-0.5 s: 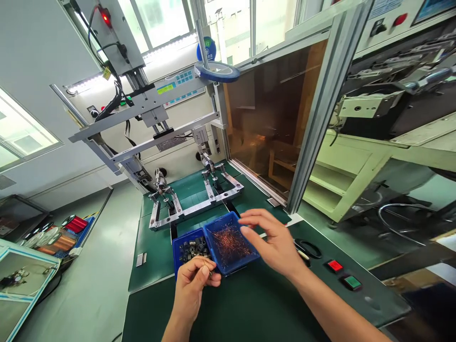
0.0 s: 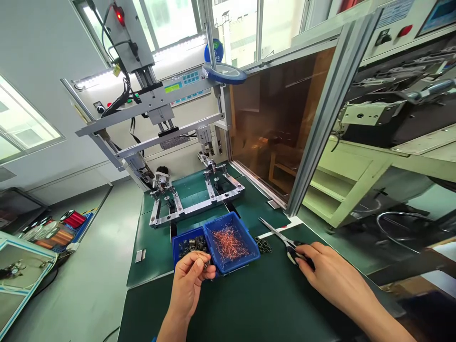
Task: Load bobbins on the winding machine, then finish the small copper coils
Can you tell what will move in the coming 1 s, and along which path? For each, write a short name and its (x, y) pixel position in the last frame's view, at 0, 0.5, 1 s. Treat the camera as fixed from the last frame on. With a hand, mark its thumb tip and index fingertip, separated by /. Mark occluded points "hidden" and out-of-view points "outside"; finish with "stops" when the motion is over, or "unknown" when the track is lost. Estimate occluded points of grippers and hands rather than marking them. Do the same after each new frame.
black-handled scissors: (289, 244) (298, 238) (262, 255)
small copper coil bobbin: (206, 265) (209, 263) (237, 257)
left hand: (203, 258)/(206, 260) (208, 254)/(210, 257) (242, 246)/(236, 254)
right hand: (299, 255)/(296, 251) (302, 243)/(296, 236) (275, 267)/(259, 262)

